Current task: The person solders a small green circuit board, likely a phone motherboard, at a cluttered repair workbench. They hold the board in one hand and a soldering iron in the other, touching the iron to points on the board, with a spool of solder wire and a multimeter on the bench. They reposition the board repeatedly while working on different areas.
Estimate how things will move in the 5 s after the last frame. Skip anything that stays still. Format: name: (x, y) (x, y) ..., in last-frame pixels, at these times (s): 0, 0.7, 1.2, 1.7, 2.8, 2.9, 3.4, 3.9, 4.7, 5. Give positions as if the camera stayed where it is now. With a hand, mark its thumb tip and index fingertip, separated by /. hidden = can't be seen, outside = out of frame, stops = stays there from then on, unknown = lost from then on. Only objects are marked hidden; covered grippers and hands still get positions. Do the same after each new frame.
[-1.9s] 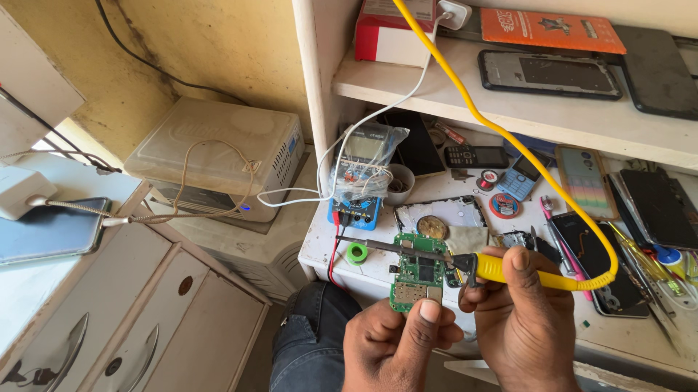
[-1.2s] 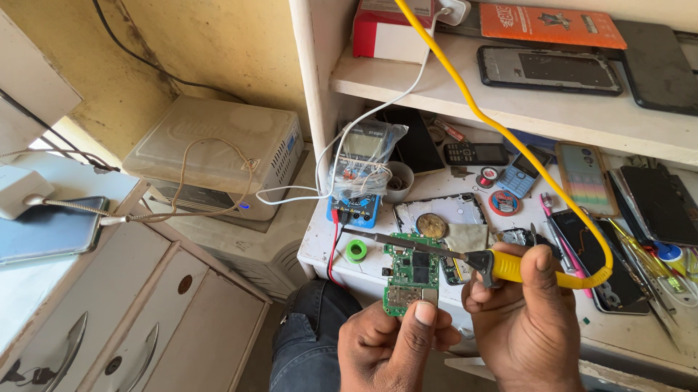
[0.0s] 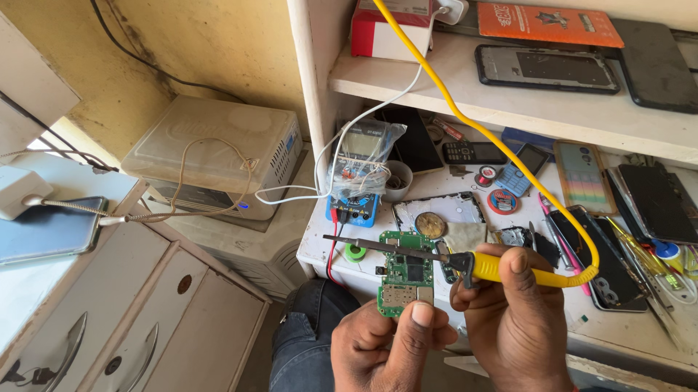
small green circuit board: (407, 274) (404, 278) (397, 275) (394, 276) (393, 275) (393, 275) (396, 274) (382, 271) (397, 276) (397, 276)
yellow-handled soldering iron: (465, 264) (463, 265) (457, 265) (459, 266) (459, 268) (459, 268) (458, 268) (461, 268) (478, 268) (471, 267)
left hand: (421, 307)/(437, 314) (420, 312)/(436, 326) (412, 309)/(427, 322) (409, 308)/(423, 320) (409, 310)/(424, 325) (409, 309)/(424, 324) (409, 308)/(424, 326) (394, 304)/(411, 318) (413, 312)/(424, 327) (415, 311)/(427, 327)
right hand: (522, 259)/(492, 253) (508, 269)/(490, 249) (497, 278)/(490, 250) (496, 280)/(495, 251) (490, 292)/(497, 263) (489, 292)/(497, 264) (487, 292)/(496, 263) (492, 292)/(500, 263) (519, 280)/(514, 252) (512, 277)/(505, 250)

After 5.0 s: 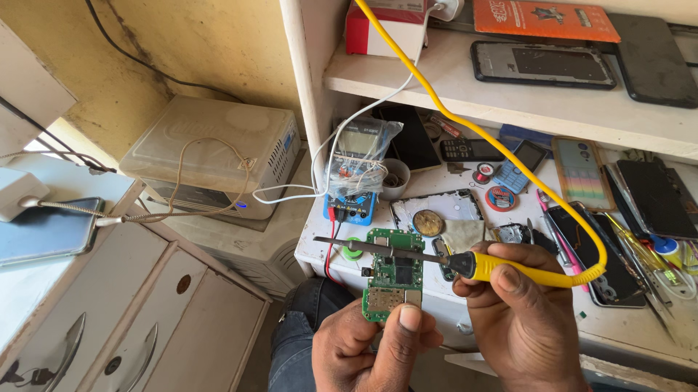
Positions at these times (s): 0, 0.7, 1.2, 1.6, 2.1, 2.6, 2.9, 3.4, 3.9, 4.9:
small green circuit board: (393, 274) (390, 274) (392, 277) (393, 277) (396, 279) (406, 284) (404, 285) (398, 280) stops
left hand: (411, 309)/(423, 325) (407, 310)/(418, 324) (410, 313)/(421, 324) (410, 312)/(420, 326) (414, 313)/(426, 327) (424, 319)/(437, 331) (423, 319)/(436, 333) (415, 315)/(430, 328) stops
right hand: (507, 274)/(500, 247) (511, 267)/(494, 249) (518, 262)/(492, 252) (529, 260)/(502, 254) (525, 262)/(499, 256) (519, 265)/(490, 260) (524, 266)/(497, 257) (536, 264)/(505, 259) (527, 268)/(505, 255) (522, 270)/(497, 254)

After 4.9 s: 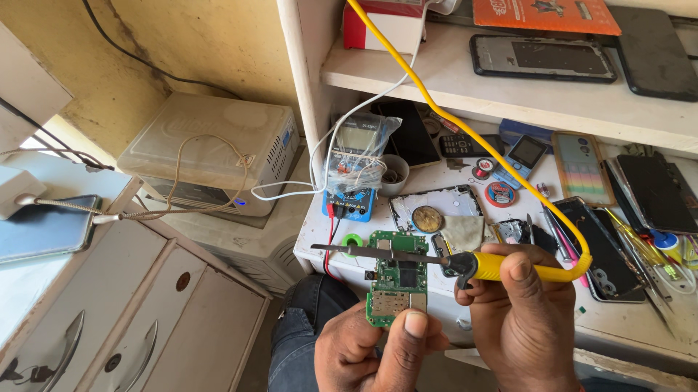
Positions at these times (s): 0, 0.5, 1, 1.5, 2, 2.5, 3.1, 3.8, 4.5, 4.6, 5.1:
small green circuit board: (397, 279) (393, 275) (392, 275) (393, 278) (395, 278) (395, 256) (392, 253) (389, 257) (385, 260) stops
yellow-handled soldering iron: (467, 265) (468, 261) (465, 260) (456, 263) (456, 264) (446, 250) (435, 248) (441, 249) (532, 247) (553, 243) (569, 249)
left hand: (414, 312)/(429, 326) (412, 312)/(422, 323) (412, 310)/(423, 323) (412, 311)/(425, 324) (414, 313)/(425, 327) (409, 287)/(422, 302) (398, 278)/(414, 288) (399, 283)/(417, 297) (397, 288)/(409, 298) stops
right hand: (520, 264)/(496, 248) (522, 263)/(497, 246) (519, 267)/(497, 240) (505, 276)/(496, 243) (505, 278)/(499, 245) (484, 270)/(487, 240) (468, 264)/(473, 240) (476, 268)/(482, 242) (597, 253)/(586, 239) (624, 251)/(612, 241) (640, 241)/(629, 256)

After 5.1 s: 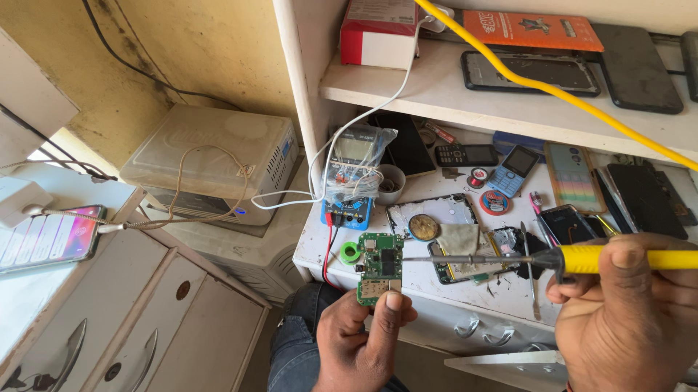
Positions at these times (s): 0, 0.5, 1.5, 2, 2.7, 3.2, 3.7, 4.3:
small green circuit board: (380, 269) (386, 270) (391, 278) (393, 275) stops
yellow-handled soldering iron: (554, 259) (551, 264) (537, 283) (515, 277) (458, 262) (448, 258) (440, 260) (438, 261)
left hand: (394, 296)/(403, 305) (399, 297)/(408, 306) (408, 301)/(410, 316) (407, 298)/(411, 308) (399, 282)/(409, 300) stops
right hand: (618, 252)/(609, 266) (614, 246)/(615, 258) (581, 247)/(581, 282) (552, 250)/(564, 270) (463, 245)/(480, 254) (456, 239)/(471, 251) (448, 240)/(463, 253) (446, 241)/(460, 255)

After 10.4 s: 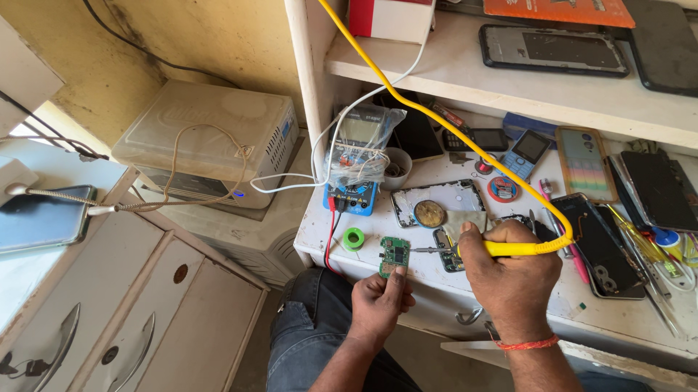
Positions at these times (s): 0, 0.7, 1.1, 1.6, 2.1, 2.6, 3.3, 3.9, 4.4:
right hand: (467, 226)/(482, 251) (468, 229)/(484, 254) (465, 230)/(480, 254) (466, 231)/(482, 255) (464, 231)/(479, 256) (447, 225)/(469, 246) (468, 228)/(486, 250) (484, 222)/(492, 247) (495, 221)/(494, 240)

